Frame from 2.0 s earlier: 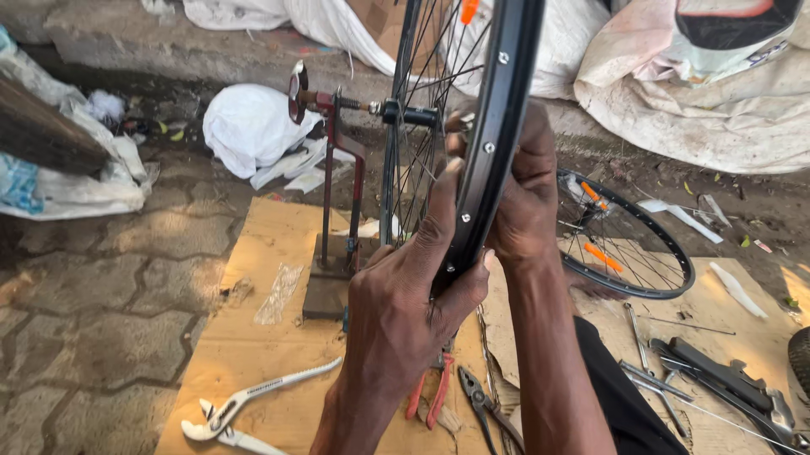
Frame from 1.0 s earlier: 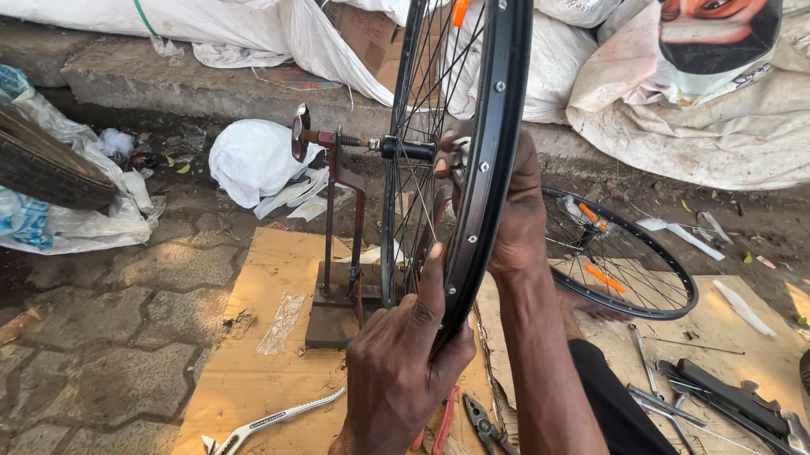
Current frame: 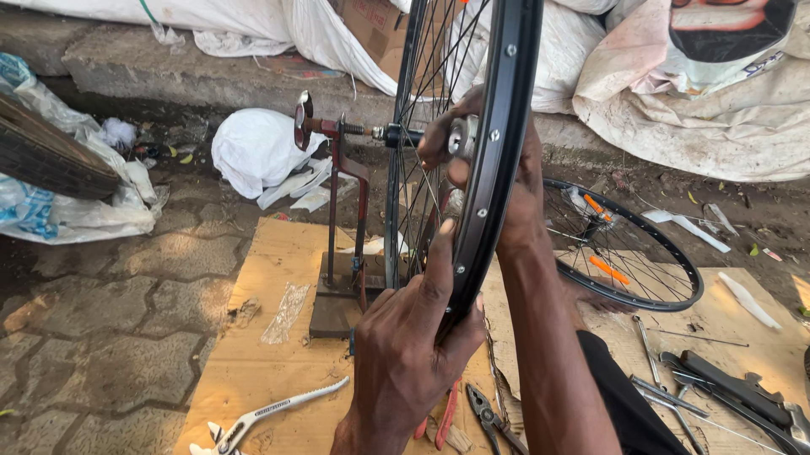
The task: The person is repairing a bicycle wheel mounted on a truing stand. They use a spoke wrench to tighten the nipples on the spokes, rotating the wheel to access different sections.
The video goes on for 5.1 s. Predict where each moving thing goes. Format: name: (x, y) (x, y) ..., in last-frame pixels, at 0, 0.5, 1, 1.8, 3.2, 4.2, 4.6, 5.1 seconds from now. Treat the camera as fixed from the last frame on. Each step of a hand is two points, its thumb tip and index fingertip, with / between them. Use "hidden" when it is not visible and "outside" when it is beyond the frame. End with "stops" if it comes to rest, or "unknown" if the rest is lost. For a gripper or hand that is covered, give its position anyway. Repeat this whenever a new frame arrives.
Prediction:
black spoked bicycle wheel: (458, 142) (457, 141) (452, 144) (459, 137) (456, 147) (450, 145) (451, 147) (454, 163)
small silver spoke wrench: (463, 136) (472, 117) (466, 131) (468, 152) (469, 116) (455, 169) (463, 154) (474, 176)
left hand: (472, 311)/(431, 230) (480, 312)/(435, 238) (479, 309)/(432, 226) (475, 315)/(434, 230) (468, 326)/(429, 248) (483, 302)/(430, 212) (481, 306)/(432, 216) (484, 306)/(438, 228)
right hand: (455, 169)/(460, 118) (491, 143)/(491, 116) (517, 140)/(504, 131) (507, 113)/(478, 113) (436, 114)/(486, 132) (505, 148)/(467, 146) (483, 160)/(467, 141) (471, 191)/(463, 147)

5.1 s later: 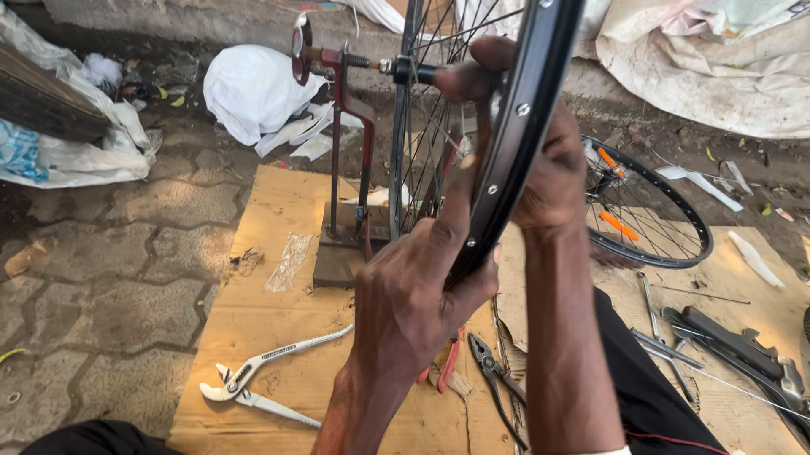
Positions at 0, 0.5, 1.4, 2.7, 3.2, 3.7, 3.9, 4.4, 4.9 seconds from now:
black spoked bicycle wheel: (475, 88) (479, 79) (481, 62) (477, 64) stops
small silver spoke wrench: (497, 104) (484, 93) (489, 83) (484, 91) (481, 108) (490, 90) (484, 89) stops
left hand: (499, 252)/(454, 164) (491, 255)/(455, 159) (493, 268)/(446, 180) (483, 261)/(448, 172) (482, 275)/(451, 205) (478, 274)/(444, 194) (478, 269)/(444, 187) (483, 267)/(441, 192) (479, 265)/(445, 185)
right hand: (493, 121)/(486, 69) (506, 94)/(509, 71) (496, 80)/(513, 38) (471, 114)/(508, 101) (506, 67)/(482, 72) (501, 78)/(522, 103) (484, 98)/(512, 104) (511, 61)/(476, 55) (455, 104)/(507, 50)

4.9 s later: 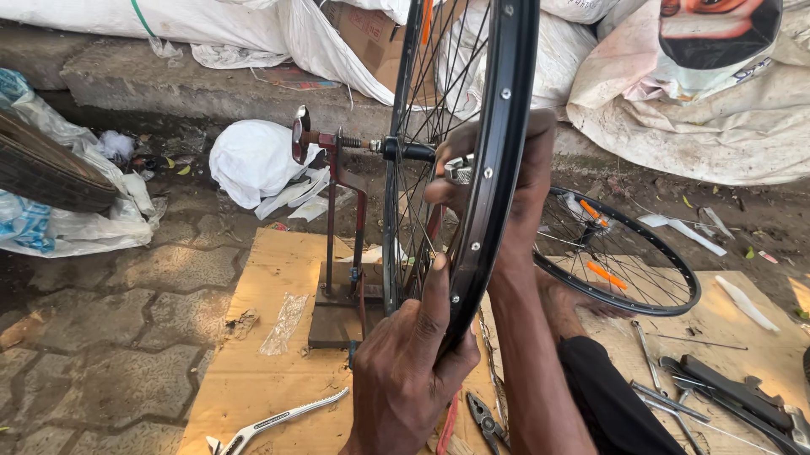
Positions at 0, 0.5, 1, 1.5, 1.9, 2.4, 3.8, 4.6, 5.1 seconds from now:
left hand: (466, 324)/(428, 254) (470, 324)/(427, 255) (476, 306)/(431, 225) (485, 294)/(432, 204) (484, 292)/(435, 207) (513, 301)/(420, 211) (463, 337)/(418, 265) (465, 332)/(420, 262) (463, 326)/(422, 257)
right hand: (434, 185)/(477, 140) (457, 164)/(453, 139) (472, 151)/(498, 150) (500, 172)/(481, 163) (442, 202)/(457, 179) (472, 193)/(499, 160) (497, 122)/(470, 125) (503, 144)/(470, 139) (462, 165)/(489, 182)

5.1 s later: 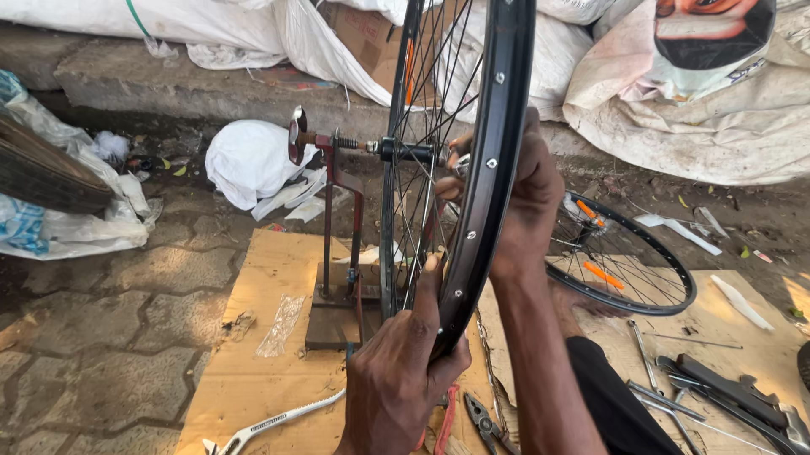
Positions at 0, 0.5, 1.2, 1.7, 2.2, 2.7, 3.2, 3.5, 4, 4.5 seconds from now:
small silver spoke wrench: (462, 166) (452, 160) (454, 176) (456, 187) (466, 171) (464, 176) (464, 186) (456, 172) (461, 176) (465, 180)
left hand: (463, 327)/(422, 258) (492, 314)/(426, 220) (499, 310)/(410, 219) (473, 341)/(423, 265) (472, 339)/(424, 265) (494, 353)/(407, 272) (479, 330)/(422, 254) (473, 327)/(412, 252) (486, 323)/(428, 246) (479, 325)/(430, 261)
right hand: (461, 167)/(489, 183) (462, 170)/(441, 148) (462, 190)/(493, 175) (518, 182)/(477, 164) (487, 208)/(495, 209) (479, 199)/(482, 168) (453, 182)/(454, 149) (441, 196)/(494, 198) (456, 213)/(486, 202) (521, 160)/(480, 151)

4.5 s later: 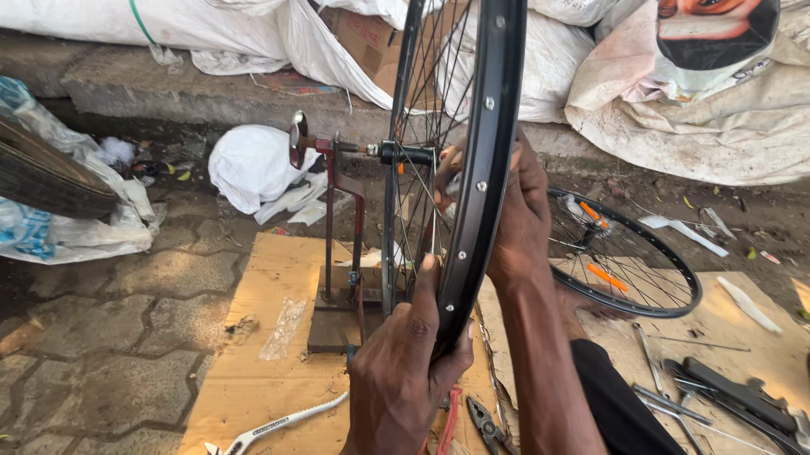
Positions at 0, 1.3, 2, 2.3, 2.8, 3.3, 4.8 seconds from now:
small silver spoke wrench: (454, 185) hidden (455, 176) (457, 152) (448, 164) (443, 181) hidden
left hand: (471, 329)/(421, 265) (476, 319)/(421, 243) (463, 332)/(421, 272) (463, 335)/(418, 265) (466, 330)/(419, 254) (479, 294)/(414, 207) (449, 323)/(416, 251)
right hand: (509, 165)/(469, 156) (479, 161)/(501, 146) (441, 192)/(456, 145) (436, 171)/(485, 190) (444, 179)/(476, 177) (491, 149)/(459, 153) (461, 153)/(488, 140)

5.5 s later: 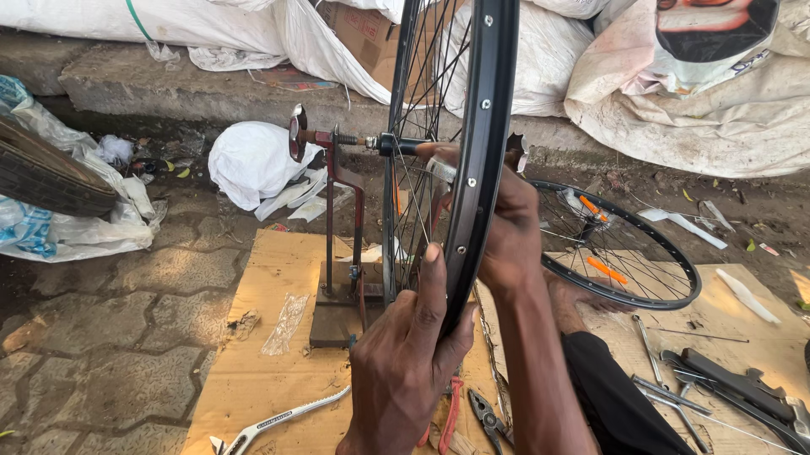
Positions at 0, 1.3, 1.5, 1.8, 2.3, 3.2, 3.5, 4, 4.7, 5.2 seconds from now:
small silver spoke wrench: (442, 169) (446, 176) (440, 156) (448, 150) (452, 173) (456, 155) (450, 163) (440, 176) (450, 157) hidden
left hand: (473, 316)/(424, 250) (466, 313)/(421, 245) (474, 295)/(424, 217) (497, 318)/(396, 228) (463, 329)/(419, 257) (467, 326)/(426, 258) (470, 321)/(428, 250) (471, 322)/(419, 252) (478, 311)/(423, 230) (478, 289)/(423, 211)
right hand: (447, 180)/(449, 149) (434, 198)/(447, 147) (451, 161)/(455, 129) (470, 171)/(485, 137) (502, 141)/(475, 155) (477, 166)/(491, 168) (451, 187)/(491, 180) (449, 179)/(431, 159) (437, 191)/(473, 178) (458, 189)/(491, 166)

